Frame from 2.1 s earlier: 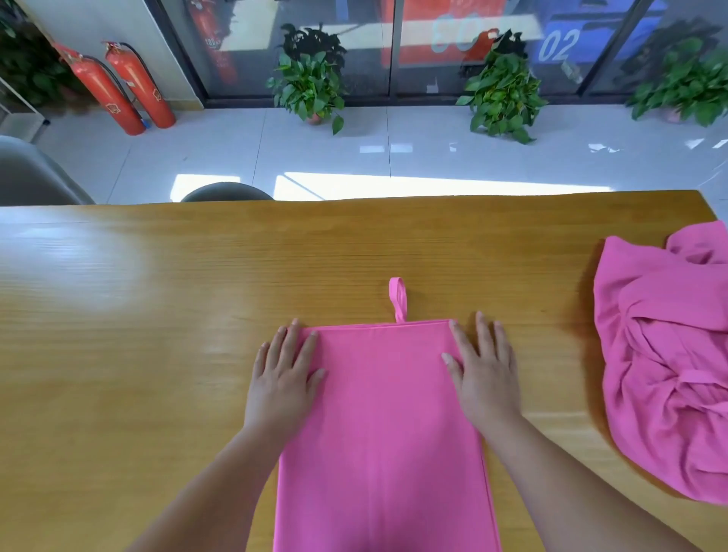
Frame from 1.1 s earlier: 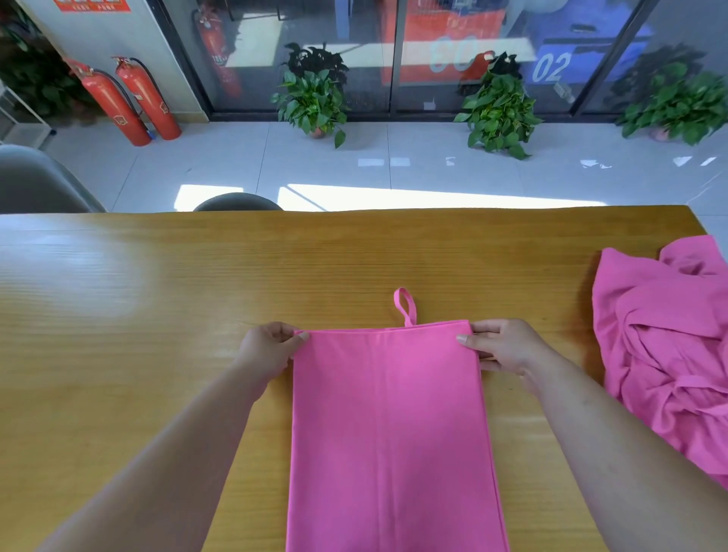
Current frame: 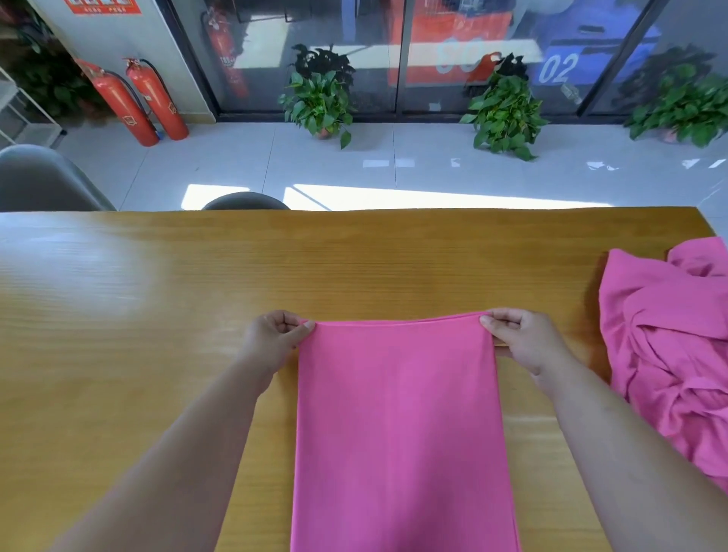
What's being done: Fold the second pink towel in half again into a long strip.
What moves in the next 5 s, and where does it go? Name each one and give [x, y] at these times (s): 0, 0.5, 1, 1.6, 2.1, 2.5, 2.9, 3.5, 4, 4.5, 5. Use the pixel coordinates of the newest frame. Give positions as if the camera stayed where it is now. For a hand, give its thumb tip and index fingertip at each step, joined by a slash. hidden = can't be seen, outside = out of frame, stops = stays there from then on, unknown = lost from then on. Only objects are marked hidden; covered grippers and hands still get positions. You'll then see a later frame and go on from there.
pink towel with hanging loop: [402, 444] [394, 459] [396, 466] [396, 478] [400, 458] [396, 427] [396, 418] [399, 386] [395, 379] [399, 388] [397, 413]
left hand: [312, 326]/[306, 330] [389, 425]/[379, 381] [373, 387]/[356, 343] [366, 447]/[350, 394] [365, 511]/[352, 450] [370, 412]/[355, 365] [357, 496]/[338, 436] [364, 517]/[349, 455] [381, 460]/[367, 406] outside/[376, 499] outside/[341, 514]
right hand: [483, 321]/[481, 319] [394, 419]/[399, 376] [411, 383]/[420, 342] [424, 441]/[434, 395] [420, 516]/[428, 462] [411, 419]/[419, 376] [434, 510]/[445, 457] [422, 515]/[436, 463] [398, 457]/[410, 411] outside/[418, 494] outside/[453, 510]

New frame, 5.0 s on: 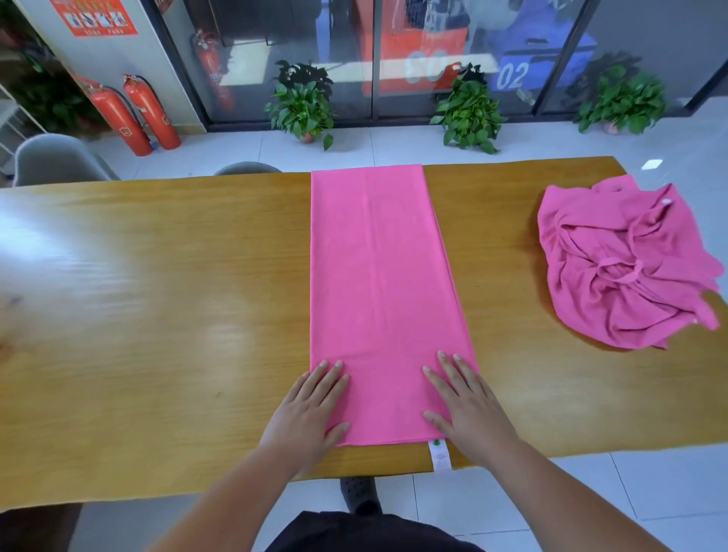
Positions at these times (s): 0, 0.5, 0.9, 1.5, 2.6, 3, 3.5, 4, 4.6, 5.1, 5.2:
pink towel with hanging loop: [383, 296] [386, 316] [391, 334] [380, 336] [372, 298] [372, 302] [370, 302] [342, 300] [368, 298] [391, 303] [390, 307]
left hand: [350, 420]/[344, 373] [340, 453]/[328, 396] [339, 487]/[328, 422] [308, 402]/[306, 358] [307, 298]/[313, 273] [310, 274]/[311, 254] [311, 263]/[313, 248] [293, 248]/[291, 241] [368, 204]/[362, 208] [387, 315]/[384, 298] [373, 339]/[373, 321]
right hand: [425, 408]/[430, 362] [438, 434]/[437, 401] [445, 466]/[442, 428] [382, 419]/[389, 379] [298, 372]/[315, 350] [314, 375]/[320, 335] [325, 368]/[318, 335] [268, 349]/[297, 331] [366, 324]/[394, 315] [429, 364]/[426, 358] [435, 371]/[431, 365]

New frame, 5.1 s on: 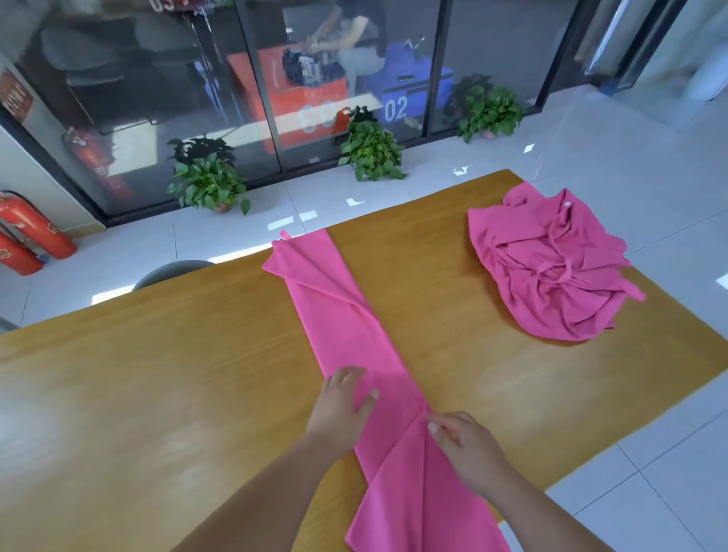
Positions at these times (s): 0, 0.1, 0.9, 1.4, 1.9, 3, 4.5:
pink towel with hanging loop: [373, 373] [373, 377] [387, 414] [390, 417] [389, 417] [391, 417] [413, 451]
left hand: [374, 390]/[364, 370] [368, 421]/[361, 398] outside outside outside outside outside
right hand: [432, 426]/[426, 418] [440, 432]/[433, 424] [490, 505]/[473, 505] outside/[474, 537] outside/[493, 543] outside/[488, 531] outside

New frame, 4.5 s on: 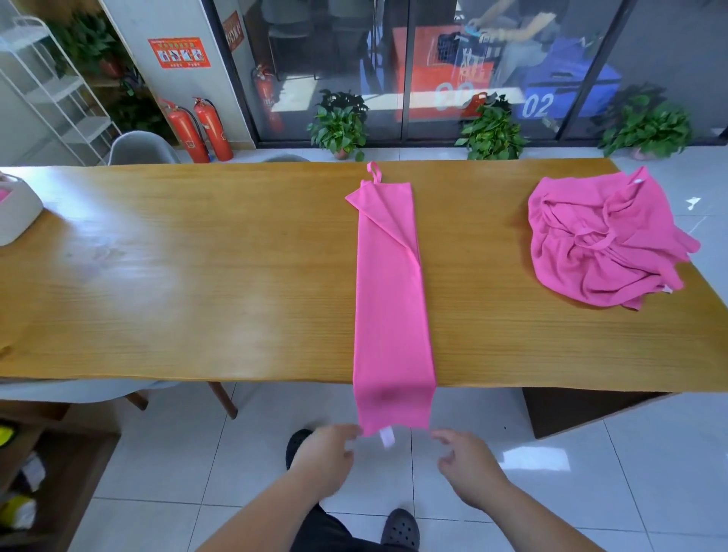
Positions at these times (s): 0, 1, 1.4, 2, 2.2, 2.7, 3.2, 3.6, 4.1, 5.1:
pink towel with hanging loop: [392, 310] [393, 311] [392, 314] [389, 298] [391, 299] [394, 298] [395, 310] [395, 310] [395, 309] [395, 288]
left hand: [343, 449]/[360, 427] [372, 379]/[373, 343] [369, 350]/[374, 323] [351, 291]/[347, 264] [353, 286]/[349, 259] [359, 273]/[354, 252] [378, 273]/[377, 254] [372, 234]/[366, 214] [369, 221]/[362, 216] [365, 193]/[361, 196]
right hand: [446, 460]/[430, 435] [404, 379]/[411, 356] [402, 340]/[405, 337] [369, 279]/[375, 256] [365, 278]/[374, 257] [407, 238]/[412, 244] [391, 272]/[392, 250] [411, 232]/[417, 215] [412, 225]/[414, 226] [410, 188]/[417, 184]

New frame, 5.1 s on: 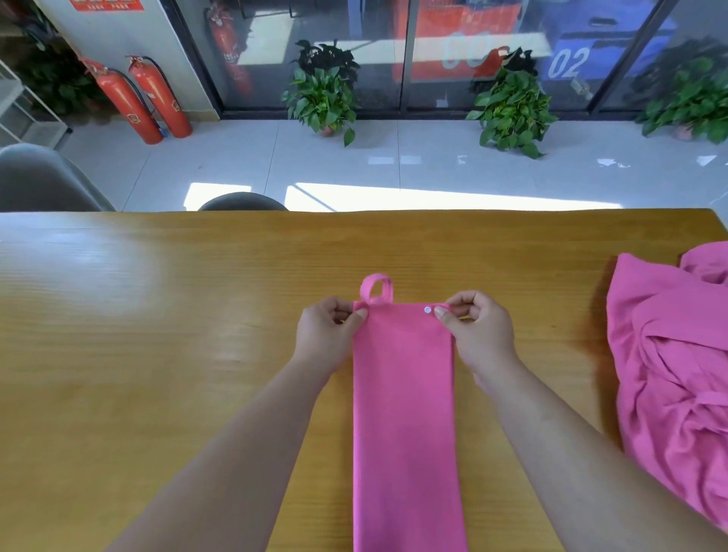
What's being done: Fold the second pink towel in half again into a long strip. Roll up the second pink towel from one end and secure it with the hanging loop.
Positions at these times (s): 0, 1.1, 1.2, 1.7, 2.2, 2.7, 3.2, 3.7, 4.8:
pink towel with hanging loop: [406, 430] [406, 416] [406, 412] [412, 407] [414, 393] [411, 379] [409, 373] [408, 368] [410, 365]
left hand: [361, 309]/[356, 313] [320, 372]/[309, 337] [319, 372]/[308, 337] [320, 370]/[309, 336] [321, 370]/[309, 335] [320, 370]/[309, 336] [321, 370]/[309, 335] [321, 370]/[309, 336] [393, 466]/[385, 417]
right hand: [436, 309]/[448, 305] [356, 329]/[371, 288] [356, 320]/[370, 281] [372, 347]/[391, 311] [371, 383]/[394, 341] [368, 394]/[393, 349] [369, 380]/[391, 336] [371, 382]/[395, 340] [412, 479]/[424, 432]

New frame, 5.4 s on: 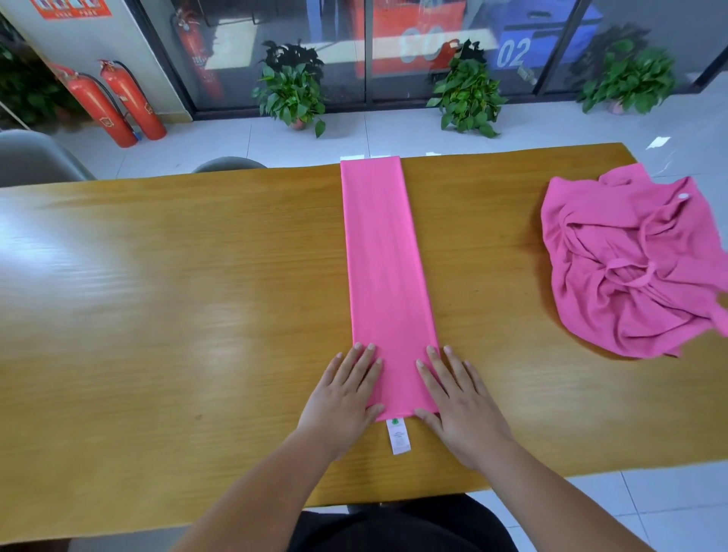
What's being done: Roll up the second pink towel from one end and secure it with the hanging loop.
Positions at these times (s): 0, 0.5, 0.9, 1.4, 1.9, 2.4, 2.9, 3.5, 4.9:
left hand: [381, 402]/[376, 358] [370, 429]/[369, 409] [374, 432]/[371, 400] [370, 404]/[368, 397] [367, 394]/[366, 394] [361, 403]/[369, 398] [364, 408]/[369, 397] [361, 368]/[357, 364] [372, 382]/[357, 379]
right hand: [418, 409]/[426, 361] [450, 427]/[446, 400] [449, 406]/[454, 409] [444, 402]/[443, 386] [447, 391]/[444, 384] [450, 388]/[444, 384] [448, 391]/[442, 382] [441, 359]/[447, 356] [450, 376]/[461, 371]

